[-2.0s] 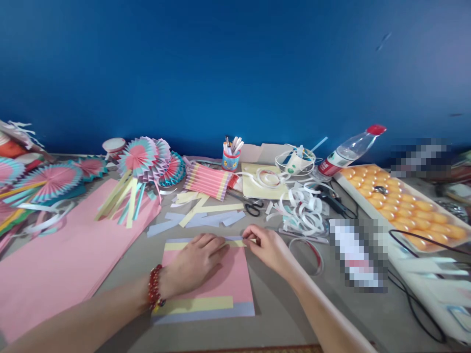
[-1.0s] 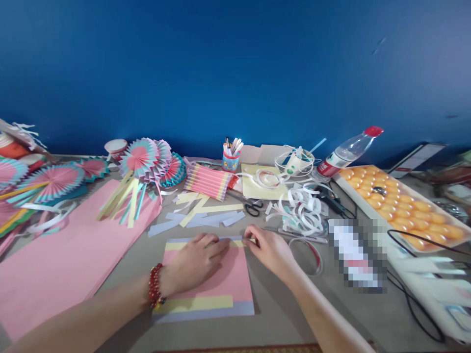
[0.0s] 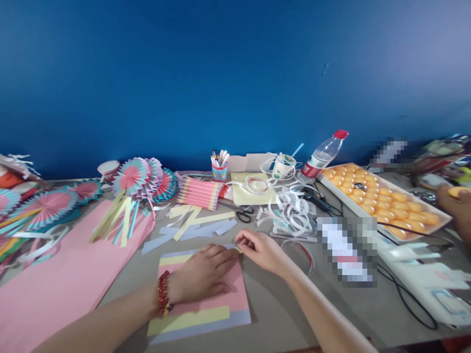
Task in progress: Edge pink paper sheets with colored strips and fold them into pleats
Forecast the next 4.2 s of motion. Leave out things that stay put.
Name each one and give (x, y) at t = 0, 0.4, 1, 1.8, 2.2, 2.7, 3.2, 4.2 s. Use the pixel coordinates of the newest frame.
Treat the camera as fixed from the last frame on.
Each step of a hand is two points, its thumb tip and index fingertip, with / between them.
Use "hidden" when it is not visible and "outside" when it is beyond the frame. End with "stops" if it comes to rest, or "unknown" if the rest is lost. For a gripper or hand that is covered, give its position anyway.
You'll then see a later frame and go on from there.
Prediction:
left hand: (232, 289)/(238, 261) (225, 270)/(234, 253) (224, 269)/(238, 252) (225, 269)/(236, 253) (226, 270)/(236, 253) stops

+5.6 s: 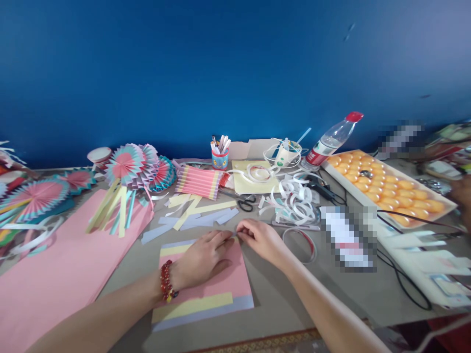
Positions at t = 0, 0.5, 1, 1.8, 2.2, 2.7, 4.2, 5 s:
short yellow paper strip: (238, 239) (238, 239) (239, 238) (241, 238) (244, 239) (244, 239) (255, 226) (255, 226)
long yellow paper strip: (214, 207) (214, 207) (214, 207) (214, 207) (214, 207) (214, 207) (219, 207) (234, 245)
left hand: (229, 260)/(237, 243) (228, 260)/(236, 242) (228, 258)/(237, 240) (226, 255)/(239, 241) (232, 261)/(239, 239) (233, 261)/(238, 240) (206, 212)/(206, 209) (233, 244)/(236, 246)
right hand: (243, 235)/(239, 235) (244, 236)/(240, 235) (245, 233)/(240, 234) (245, 233)/(241, 230) (248, 234)/(245, 231) (249, 235)/(243, 233) (258, 217)/(255, 222) (243, 249)/(234, 231)

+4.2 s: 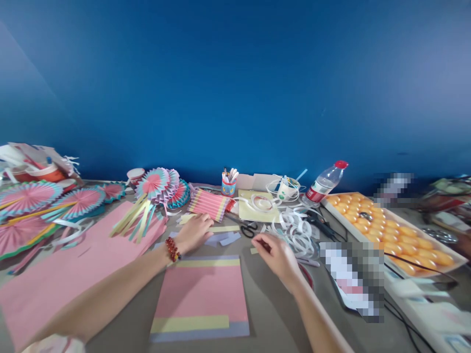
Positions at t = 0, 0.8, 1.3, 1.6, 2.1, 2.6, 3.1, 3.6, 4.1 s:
long yellow paper strip: (223, 228) (234, 259) (237, 286) (240, 317) (240, 326) (239, 320) (240, 320) (246, 322) (241, 320)
left hand: (211, 231)/(212, 228) (233, 257)/(236, 260) (231, 284)/(234, 286) (223, 314)/(227, 314) (219, 337)/(225, 335) (218, 336)/(224, 334) (218, 336)/(225, 334) (217, 336)/(228, 331) (219, 336)/(227, 329)
right hand: (257, 240)/(255, 245) (241, 263)/(234, 246) (245, 290)/(244, 293) (250, 311)/(257, 319) (244, 318)/(253, 324) (243, 314)/(252, 323) (243, 314)/(252, 324) (247, 315)/(257, 322) (242, 315)/(253, 324)

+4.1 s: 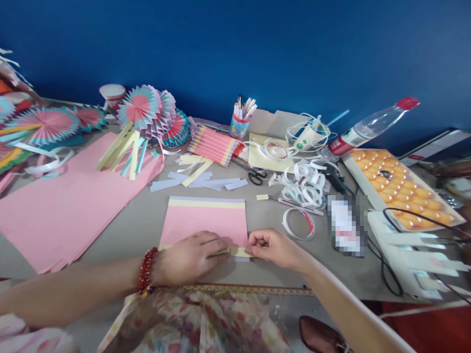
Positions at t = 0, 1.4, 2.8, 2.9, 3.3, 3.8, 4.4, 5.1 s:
long yellow paper strip: (243, 252) (243, 251) (243, 251) (243, 251) (244, 251) (254, 250) (262, 252) (261, 252)
left hand: (222, 262)/(228, 256) (219, 265)/(231, 256) (219, 264)/(232, 256) (217, 263)/(233, 255) (212, 268)/(235, 259) (231, 267)/(241, 259) stops
right hand: (244, 249)/(253, 255) (246, 249)/(251, 255) (249, 247)/(255, 251) (249, 247)/(256, 251) (249, 247)/(257, 251) (251, 248)/(256, 251) (261, 252)/(257, 248) (255, 262)/(251, 244)

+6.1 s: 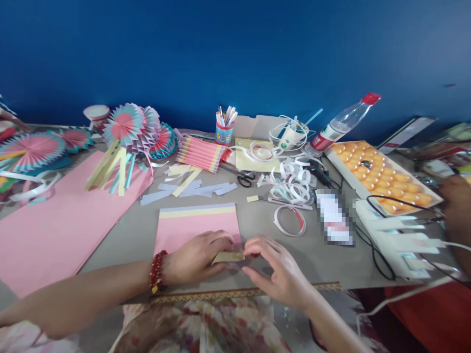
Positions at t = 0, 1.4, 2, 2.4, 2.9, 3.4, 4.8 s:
long yellow paper strip: (228, 257) (217, 271) (217, 272) stops
left hand: (231, 267)/(236, 254) (222, 263)/(240, 258) (228, 263)/(241, 258) stops
right hand: (249, 267)/(245, 257) (258, 266)/(241, 251) (257, 266)/(242, 253) (257, 266)/(241, 254) (257, 267)/(241, 254) (256, 266)/(242, 255) (258, 273)/(244, 263)

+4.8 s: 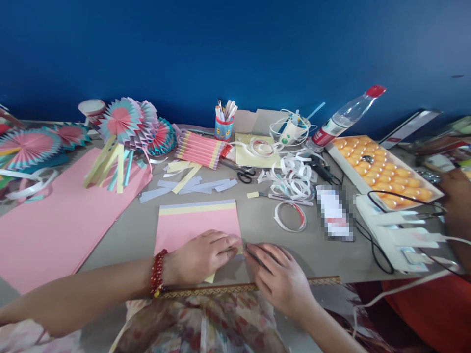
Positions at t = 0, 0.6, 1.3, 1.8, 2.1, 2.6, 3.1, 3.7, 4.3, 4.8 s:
long yellow paper strip: (215, 270) (215, 267) (269, 242) (267, 246) (266, 251) (286, 257) (268, 216) stops
black-handled scissors: (243, 173) (243, 173) (243, 173) (243, 173) (243, 173) (243, 173) (243, 173) (243, 173) (240, 178) (237, 187)
left hand: (227, 260)/(241, 253) (226, 261)/(242, 249) (231, 275)/(244, 249) (234, 267)/(243, 251) (232, 264)/(241, 253) (231, 262)/(242, 252) (234, 272)/(244, 250) (230, 257)/(231, 242) (212, 228)/(213, 209) (221, 202)/(223, 186)
right hand: (259, 268)/(245, 258) (248, 263)/(243, 248) (260, 242)/(258, 235) (275, 242)/(275, 242) (277, 247)/(274, 247) (294, 256)/(292, 252) (285, 235)/(294, 217) (277, 201)/(269, 197) (251, 181)/(243, 175) (246, 192)/(240, 183)

